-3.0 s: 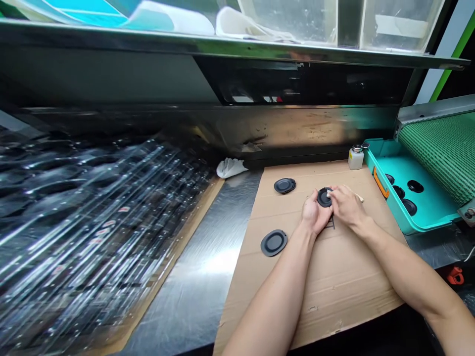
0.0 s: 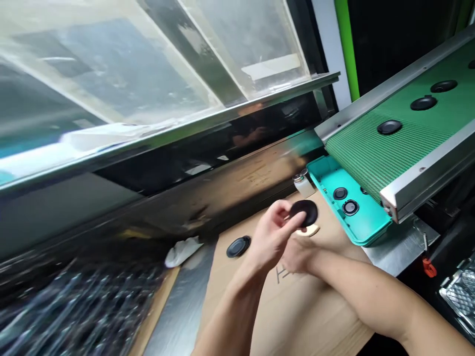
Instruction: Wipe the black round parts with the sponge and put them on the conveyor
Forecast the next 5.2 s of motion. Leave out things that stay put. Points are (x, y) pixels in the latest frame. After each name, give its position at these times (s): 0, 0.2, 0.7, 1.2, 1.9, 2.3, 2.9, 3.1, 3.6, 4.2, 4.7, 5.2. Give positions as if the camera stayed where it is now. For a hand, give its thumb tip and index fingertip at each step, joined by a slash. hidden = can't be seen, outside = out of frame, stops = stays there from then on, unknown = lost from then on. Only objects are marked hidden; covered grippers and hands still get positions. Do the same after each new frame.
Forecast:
black round part: (303, 213) (256, 245) (254, 252) (260, 244) (260, 250) (263, 245) (259, 247) (254, 248) (257, 249) (258, 248) (261, 250) (271, 252)
cream half-round sponge: (308, 230) (308, 230) (292, 226) (255, 242) (300, 223) (258, 261) (298, 225) stops
small white cloth: hidden (262, 257) (232, 298) (232, 298) (232, 298) (239, 291) (248, 282) (227, 272) (184, 291) (244, 262) (230, 259) (270, 174)
left hand: (310, 215)/(300, 213) (262, 243)/(255, 236) (244, 243)/(254, 239) (250, 243)/(258, 227) (244, 245)/(256, 233) (251, 242)/(264, 232) (245, 248)/(251, 237) (243, 249)/(246, 240) (247, 246)/(250, 241) (243, 246)/(250, 236) (242, 243)/(261, 237) (253, 239)/(279, 235)

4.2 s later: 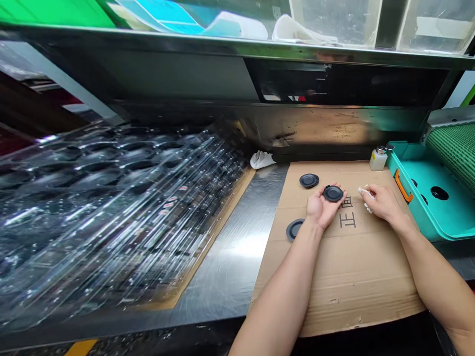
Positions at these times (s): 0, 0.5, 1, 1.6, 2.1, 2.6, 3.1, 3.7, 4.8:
black round part: (333, 194) (337, 196) (348, 202) (346, 201) (341, 201) (343, 202) (342, 203) (346, 204) (347, 205)
small white cloth: (365, 198) (359, 190) (383, 140) (380, 147) (354, 139) (345, 193) (346, 195) (346, 196) (356, 197)
left hand: (323, 186)/(333, 180) (326, 183)/(342, 186) (344, 185)/(353, 193) (342, 181)/(354, 192) (335, 181)/(348, 190) (337, 188)/(346, 199) (335, 190)/(339, 199) (338, 192)/(344, 204) (340, 194)/(344, 208)
right hand: (363, 191)/(367, 200) (360, 190)/(358, 187) (385, 145)/(382, 145) (386, 148)/(383, 147) (367, 143)/(367, 140) (348, 195)/(345, 195) (347, 196)/(344, 197) (348, 198)/(347, 200) (349, 198)/(349, 203)

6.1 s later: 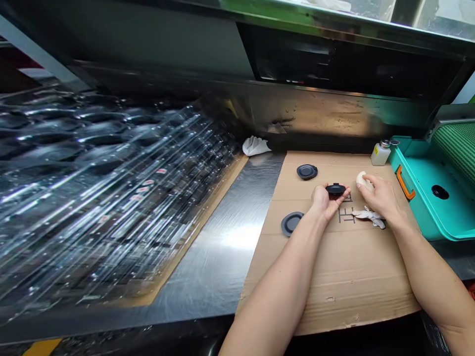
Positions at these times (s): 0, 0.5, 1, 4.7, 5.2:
cream half-round sponge: (362, 180) (343, 183) (363, 179) hidden hidden
left hand: (328, 185)/(338, 181) (335, 178)/(345, 177) (335, 181)/(345, 179) (366, 326)/(366, 292) (370, 314)/(369, 294)
right hand: (360, 184)/(361, 177) (340, 193)/(340, 190) (358, 186)/(358, 188) unknown

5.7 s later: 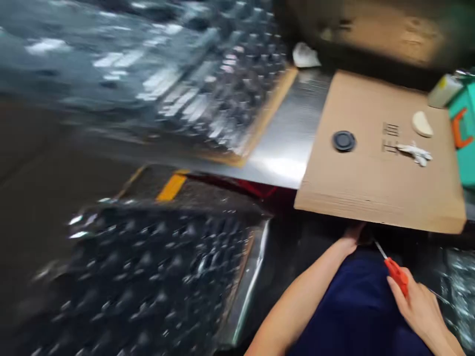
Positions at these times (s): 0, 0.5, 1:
orange air blow gun: (396, 273) (396, 280) (393, 284)
left hand: (370, 218)/(372, 224) (371, 228)/(369, 227) (370, 231)/(368, 229)
right hand: (394, 282)/(394, 275) (397, 284)/(397, 285) (395, 290)/(394, 292)

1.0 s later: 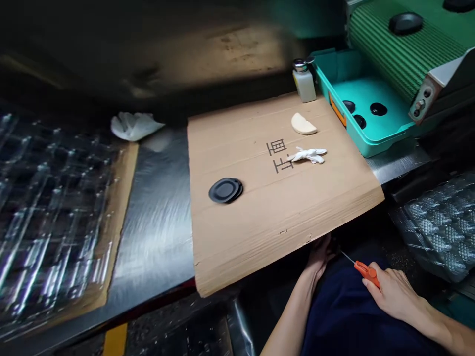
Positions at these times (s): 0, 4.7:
orange air blow gun: (366, 273) (414, 183)
left hand: (331, 236)/(330, 234) (301, 81)/(292, 77)
right hand: (368, 278)/(371, 278) (302, 120)/(298, 118)

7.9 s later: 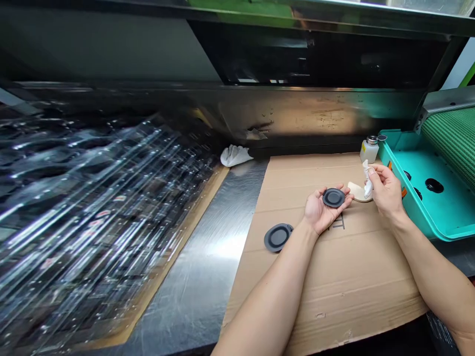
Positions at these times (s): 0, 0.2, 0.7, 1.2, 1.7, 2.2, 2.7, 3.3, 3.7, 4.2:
small white cloth: (367, 180) (379, 175) (379, 137) (339, 190) (330, 198) (349, 187) (371, 173) (368, 173) (335, 186) (356, 191)
right hand: (369, 169)/(366, 169) (383, 159)/(382, 161) (378, 135)/(375, 137) (335, 182)/(333, 184) (332, 194)/(330, 198) (331, 197)/(329, 204) (373, 165)/(369, 168) (370, 166)/(366, 169) (337, 192)/(335, 193) (358, 185)/(357, 190)

